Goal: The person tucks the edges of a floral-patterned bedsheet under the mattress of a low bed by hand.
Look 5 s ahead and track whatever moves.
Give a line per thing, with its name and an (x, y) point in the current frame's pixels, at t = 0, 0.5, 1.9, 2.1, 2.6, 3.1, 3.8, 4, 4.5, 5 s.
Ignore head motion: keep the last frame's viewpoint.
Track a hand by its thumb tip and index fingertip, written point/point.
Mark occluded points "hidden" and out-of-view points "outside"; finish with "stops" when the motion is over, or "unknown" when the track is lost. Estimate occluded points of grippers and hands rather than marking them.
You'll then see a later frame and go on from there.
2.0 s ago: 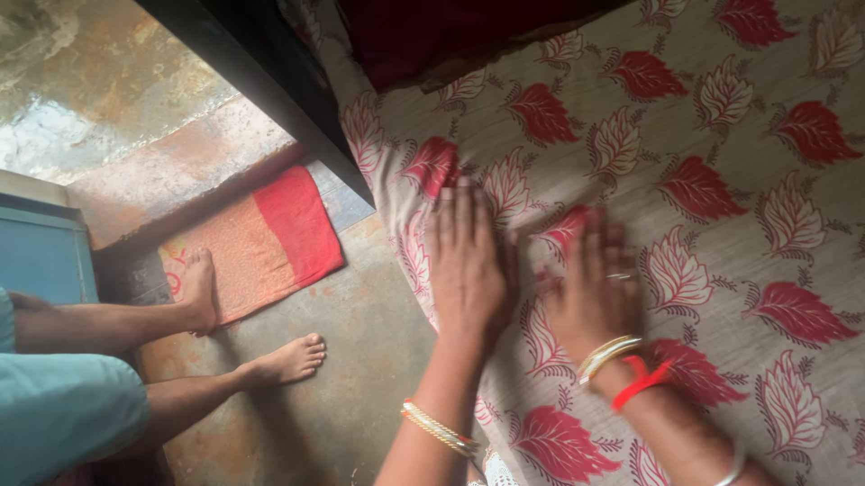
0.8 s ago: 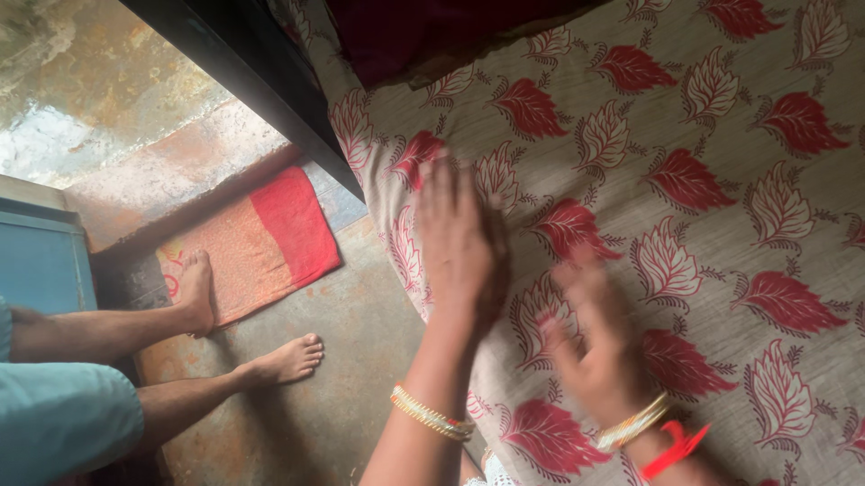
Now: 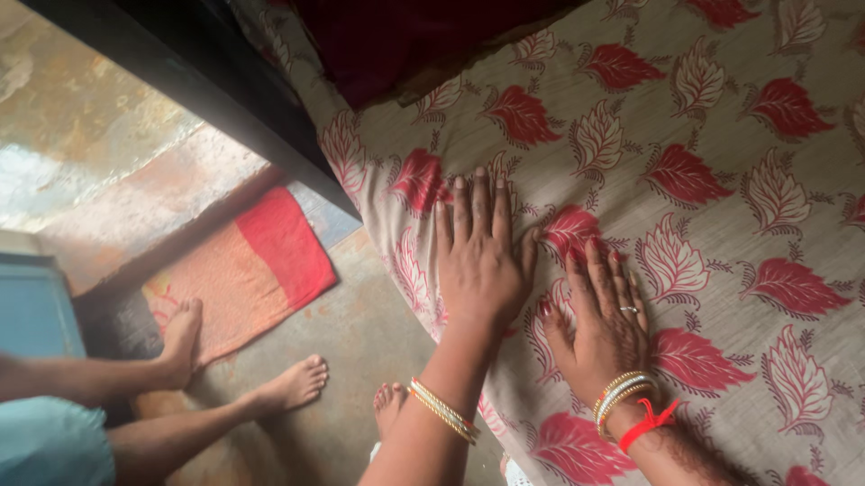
beige bedsheet with red leaf pattern: (635, 209) (565, 260) (434, 262) (446, 265) (537, 258) (525, 393) (533, 388) (512, 427) (503, 412) (484, 415)
left hand: (534, 226)/(495, 176) (536, 254)/(502, 194) (514, 311)/(505, 262) (529, 334)/(542, 306) (572, 331)/(570, 272) (477, 402)/(491, 373) (501, 391)/(508, 377) (479, 410)/(484, 395) (459, 412)/(470, 406) (435, 416)/(443, 420)
right hand: (550, 310)/(576, 248) (552, 323)/(577, 270) (554, 331)/(572, 308) (547, 343)/(570, 324) (568, 355)/(576, 357) (530, 408)/(559, 373) (515, 418)/(545, 406) (483, 423)/(498, 414) (471, 432)/(486, 421) (496, 433)/(490, 431)

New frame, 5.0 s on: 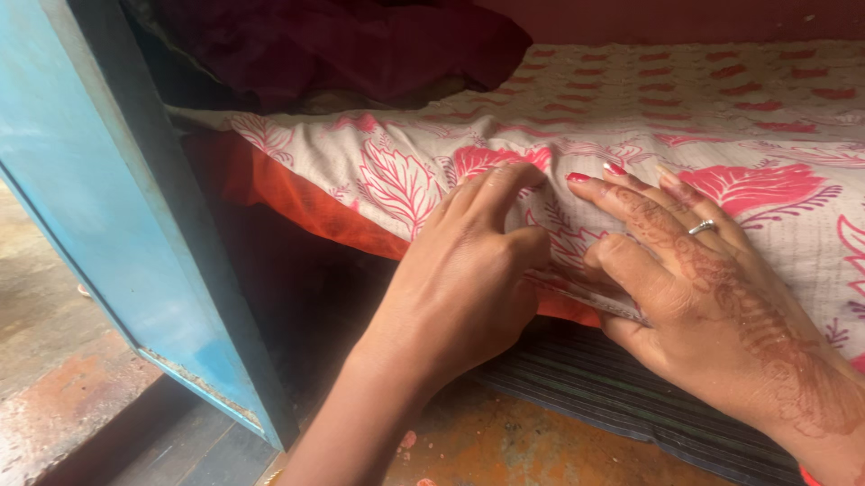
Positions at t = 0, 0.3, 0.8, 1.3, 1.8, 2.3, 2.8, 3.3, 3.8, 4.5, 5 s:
beige bedsheet with red leaf pattern: (581, 151) (558, 160) (558, 179) (546, 150) (538, 139) (526, 128) (547, 154) (546, 131) (610, 101) (504, 140) (485, 139)
left hand: (517, 278)/(535, 262) (501, 299)/(528, 295) (523, 237)/(529, 205) (521, 225)/(508, 175) (521, 196)/(511, 147) (572, 196)/(552, 147) (484, 175)/(482, 112) (462, 162)/(439, 129) (472, 116)/(453, 78) (341, 136)/(316, 104) (277, 129)/(232, 126)
right hand: (604, 317)/(599, 257) (583, 323)/(583, 278) (594, 320)/(606, 218) (541, 300)/(563, 180) (530, 267)/(550, 160) (576, 249)/(593, 162) (617, 229)/(639, 145) (519, 277)/(551, 162) (502, 198)/(522, 112) (357, 191)/(356, 140) (326, 177)/(328, 154)

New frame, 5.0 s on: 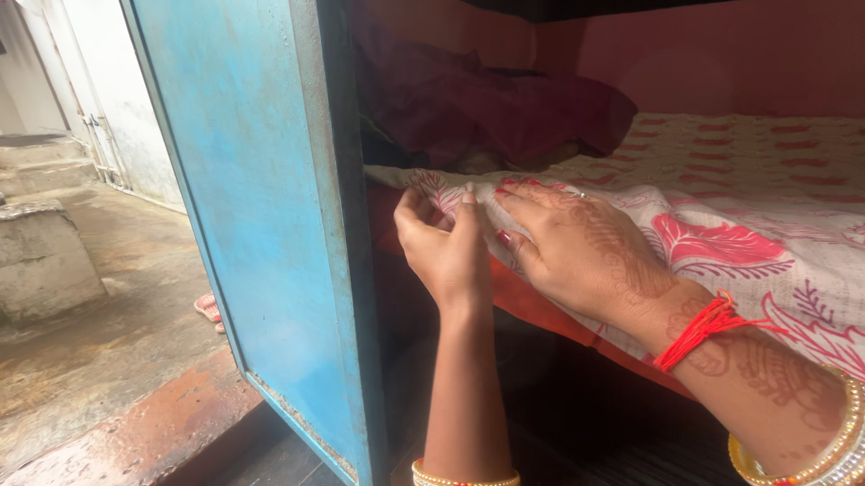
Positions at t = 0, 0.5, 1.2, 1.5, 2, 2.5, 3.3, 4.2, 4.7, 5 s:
beige bedsheet with red leaf pattern: (689, 216) (684, 220) (623, 220) (590, 228) (598, 234) (624, 202) (658, 206) (749, 225) (793, 220) (800, 222)
left hand: (468, 191)/(417, 184) (465, 186)/(470, 201) (424, 195)/(419, 198) (420, 250)/(410, 251) (440, 289)/(435, 282) (507, 258)/(495, 224) (683, 320)/(669, 240) (864, 381)/(833, 277) (728, 273)/(692, 210) outside/(829, 248)
right hand: (519, 238)/(513, 216) (488, 236)/(489, 213) (496, 250)/(463, 231) (451, 294)/(448, 278) (486, 320)/(485, 322) (555, 349)/(550, 273) (684, 387)/(710, 271) (845, 422)/outside (767, 397)/(797, 268) outside

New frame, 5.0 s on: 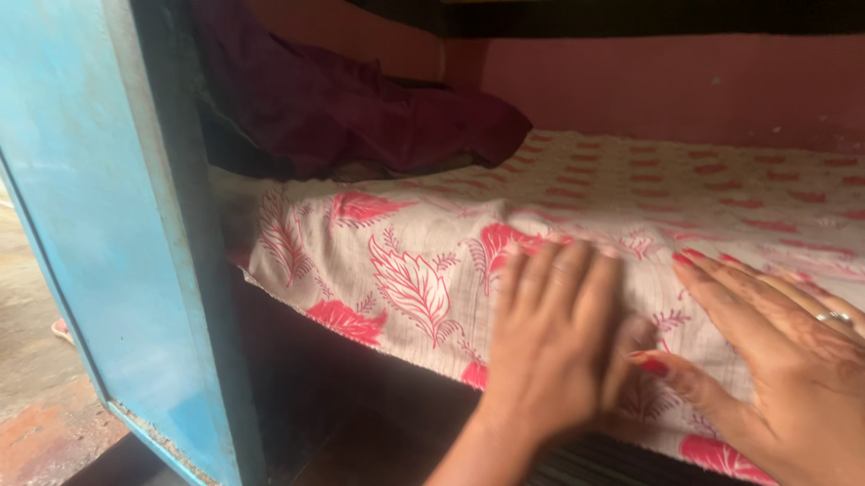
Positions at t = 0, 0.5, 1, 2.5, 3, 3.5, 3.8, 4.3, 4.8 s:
beige bedsheet with red leaf pattern: (588, 227) (584, 255) (606, 255) (568, 247) (585, 275) (655, 260) (764, 262) outside (837, 305)
left hand: (635, 321)/(602, 249) (503, 253)/(477, 212) (601, 292)/(584, 249) (706, 337)/(685, 271) (803, 352)/(787, 300) outside outside outside outside
right hand: (654, 372)/(686, 262) (656, 363)/(687, 270) (663, 352)/(676, 284) (738, 385)/(732, 308) unknown

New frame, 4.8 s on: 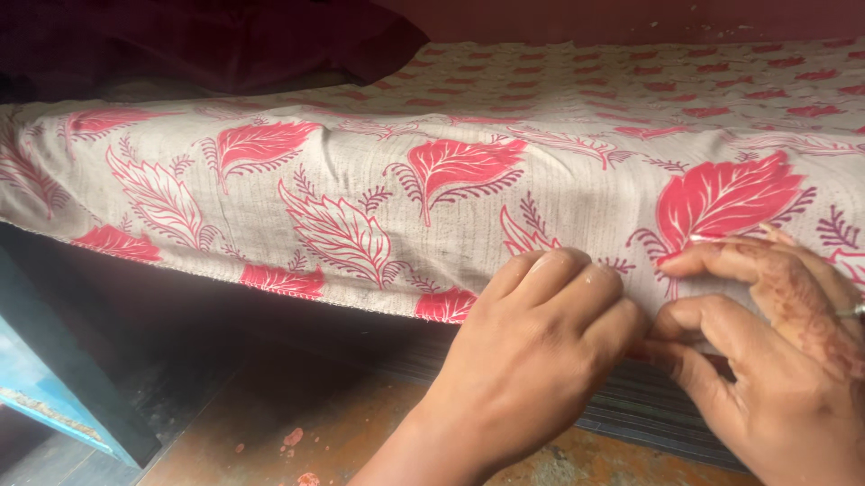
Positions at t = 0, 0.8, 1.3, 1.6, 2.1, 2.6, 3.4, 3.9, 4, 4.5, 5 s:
beige bedsheet with red leaf pattern: (500, 169) (584, 160) (527, 172) (511, 163) (514, 173) (525, 166) (512, 157) (511, 162) (500, 160) (478, 154) (462, 154)
left hand: (620, 349)/(619, 328) (725, 223)/(717, 179) (644, 316)/(632, 247) (621, 325)/(617, 300) (566, 374)/(571, 355) (554, 333)/(568, 306) (581, 294)/(574, 266) (503, 307)/(508, 274) (483, 302)/(488, 273) (479, 326)/(473, 250) (464, 316)/(454, 277)
right hand: (646, 350)/(666, 312) (732, 248)/(763, 196) (724, 314)/(781, 277) (685, 349)/(695, 307) (633, 377)/(655, 373) (642, 354)/(662, 306) (594, 315)/(615, 265) (610, 325)/(627, 305) (558, 331)/(571, 307) (488, 340)/(493, 249) (488, 339)/(492, 266)

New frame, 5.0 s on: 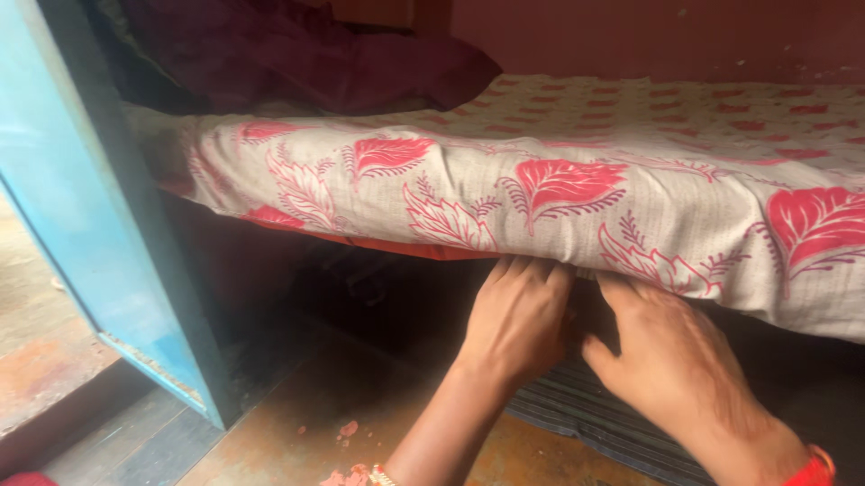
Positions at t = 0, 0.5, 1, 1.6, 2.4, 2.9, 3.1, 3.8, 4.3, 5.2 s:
beige bedsheet with red leaf pattern: (574, 169) (544, 174) (532, 169) (479, 173) (470, 172) (466, 207) (473, 197) (474, 172) (438, 168) (415, 175)
left hand: (566, 320)/(557, 282) (486, 283)/(480, 251) (494, 295)/(479, 248) (423, 268)/(426, 235) (434, 253)/(430, 225) (435, 255)/(429, 239) (438, 255)/(432, 245) (440, 263)/(432, 271) (419, 263)/(416, 250) (408, 250)/(400, 263)
right hand: (586, 345)/(593, 276) (506, 332)/(513, 249) (510, 313)/(512, 245) (446, 301)/(443, 251) (450, 284)/(443, 233) (453, 283)/(442, 238) (454, 285)/(446, 243) (445, 258)/(457, 263) (440, 281)/(457, 240) (422, 299)/(439, 257)

